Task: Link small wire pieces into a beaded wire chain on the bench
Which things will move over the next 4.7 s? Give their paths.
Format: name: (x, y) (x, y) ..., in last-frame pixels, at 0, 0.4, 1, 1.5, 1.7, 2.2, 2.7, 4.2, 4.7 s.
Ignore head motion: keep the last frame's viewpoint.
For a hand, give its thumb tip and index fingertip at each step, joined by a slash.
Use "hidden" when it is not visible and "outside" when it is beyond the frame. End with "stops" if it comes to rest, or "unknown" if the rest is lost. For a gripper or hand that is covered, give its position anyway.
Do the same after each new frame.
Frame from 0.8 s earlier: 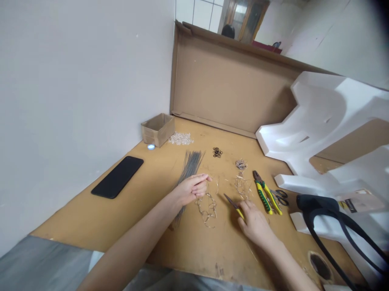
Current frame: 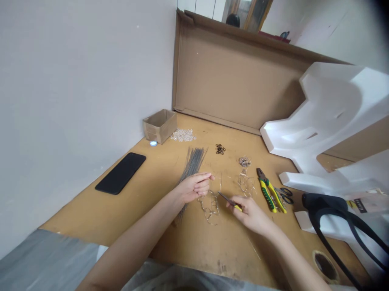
right hand: (232, 208)/(228, 210) (229, 208)/(226, 210) (227, 205)/(222, 207) (226, 206)/(221, 207) (227, 206)/(221, 209) (233, 205)/(224, 202) (236, 203)/(231, 200) (236, 206)/(228, 204) (234, 208)/(225, 206)

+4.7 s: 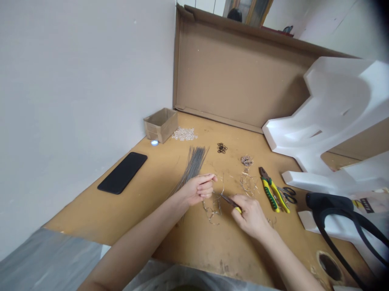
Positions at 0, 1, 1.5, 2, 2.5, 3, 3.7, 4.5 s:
yellow-handled needle-nose pliers: (236, 205) (237, 212) (242, 213) stops
left hand: (213, 177)/(216, 181) (213, 173)/(217, 178) (213, 173)/(216, 176) (217, 177)/(220, 180) (220, 180)/(221, 188) (224, 185)/(221, 190) stops
right hand: (236, 208)/(228, 206) (239, 208)/(236, 206) (229, 184)/(224, 186) (231, 187)/(230, 191) (236, 187)/(236, 193) (226, 192)/(224, 194) (228, 189)/(227, 190) (226, 191)/(225, 191)

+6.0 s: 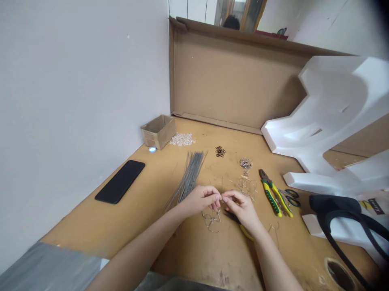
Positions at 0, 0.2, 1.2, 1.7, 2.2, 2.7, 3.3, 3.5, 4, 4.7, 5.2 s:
thin metal wire: (221, 196) (221, 196) (220, 188) (220, 189) (220, 189) (221, 191) (220, 190) (220, 190) (222, 190) (223, 192) (223, 193)
left hand: (221, 196)/(221, 202) (223, 197)/(221, 202) (219, 195)/(221, 195) (219, 198)/(221, 196) (219, 197)/(218, 198) (219, 197)/(218, 198) (216, 191)/(219, 195) (217, 190)/(219, 194) (219, 190)/(220, 191) (221, 195)/(221, 197) (222, 195)/(221, 198)
right hand: (223, 199)/(222, 199) (224, 197)/(221, 197) (225, 199)/(217, 188) (224, 199)/(217, 189) (224, 197)/(217, 189) (223, 197)/(216, 191) (223, 198)/(216, 190) (224, 198)/(216, 191) (227, 193)/(220, 189) (228, 193)/(226, 193) (227, 195)/(226, 197)

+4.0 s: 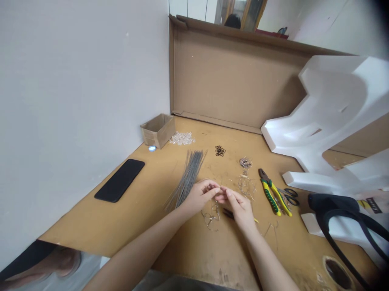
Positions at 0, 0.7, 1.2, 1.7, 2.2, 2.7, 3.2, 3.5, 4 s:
left hand: (219, 189)/(220, 190) (220, 194)/(221, 196) (221, 194)/(220, 197) (220, 195)/(219, 199) (220, 196)/(220, 201) (220, 198)/(221, 204) (222, 196)/(220, 200) (220, 195)/(219, 200) (218, 195)/(219, 198)
right hand: (227, 192)/(219, 188) (227, 192)/(225, 192) (227, 194)/(225, 196) (225, 193)/(225, 197) (227, 194)/(226, 196) (227, 197)/(228, 200) (225, 195)/(224, 198) (222, 196)/(222, 198) (223, 194)/(222, 196)

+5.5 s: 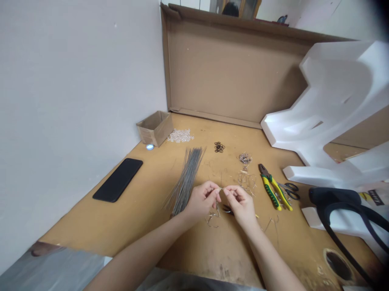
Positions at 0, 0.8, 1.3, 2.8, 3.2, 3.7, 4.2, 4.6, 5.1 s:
left hand: (219, 190)/(219, 194) (222, 191)/(221, 194) (221, 191)/(220, 195) (221, 192)/(219, 193) (218, 194)/(220, 196) (219, 196)/(218, 199) (217, 194)/(219, 196) (220, 189)/(218, 190) (216, 184)/(214, 185)
right hand: (225, 191)/(224, 192) (226, 194)/(222, 194) (224, 196)/(220, 195) (223, 194)/(220, 195) (222, 195)/(220, 196) (223, 197)/(220, 199) (223, 195)/(219, 196) (223, 197)/(217, 195) (233, 187)/(228, 186)

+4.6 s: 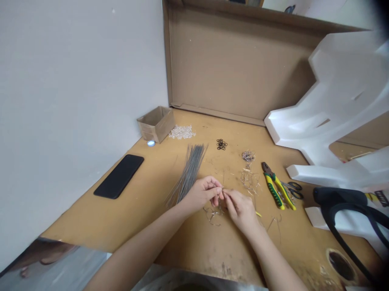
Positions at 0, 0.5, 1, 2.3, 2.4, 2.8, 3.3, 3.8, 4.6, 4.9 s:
thin metal wire: (222, 189) (227, 182) (227, 180) (226, 186) (226, 186) (228, 187) (232, 195) (234, 199) (243, 247) hidden
small white and blue cap: (151, 143) (151, 143) (151, 143) (151, 143) (151, 143) (151, 143) (152, 143) (155, 144) (205, 186) (206, 185)
left hand: (223, 189)/(221, 189) (219, 183)/(218, 184) (203, 168)/(201, 170) (206, 168)/(206, 170) (206, 169)/(206, 170) (199, 162)/(200, 161) (159, 145)/(150, 144) (159, 145)/(153, 145) (206, 188)/(207, 184) (215, 197)/(215, 200)
right hand: (227, 196)/(220, 194) (237, 187)/(232, 186) (253, 180)/(252, 178) (248, 181)/(245, 178) (249, 181)/(246, 179) (247, 181)/(245, 178) (241, 182)/(238, 180) (243, 181)/(239, 180) (219, 217)/(214, 222) (221, 206)/(218, 212)

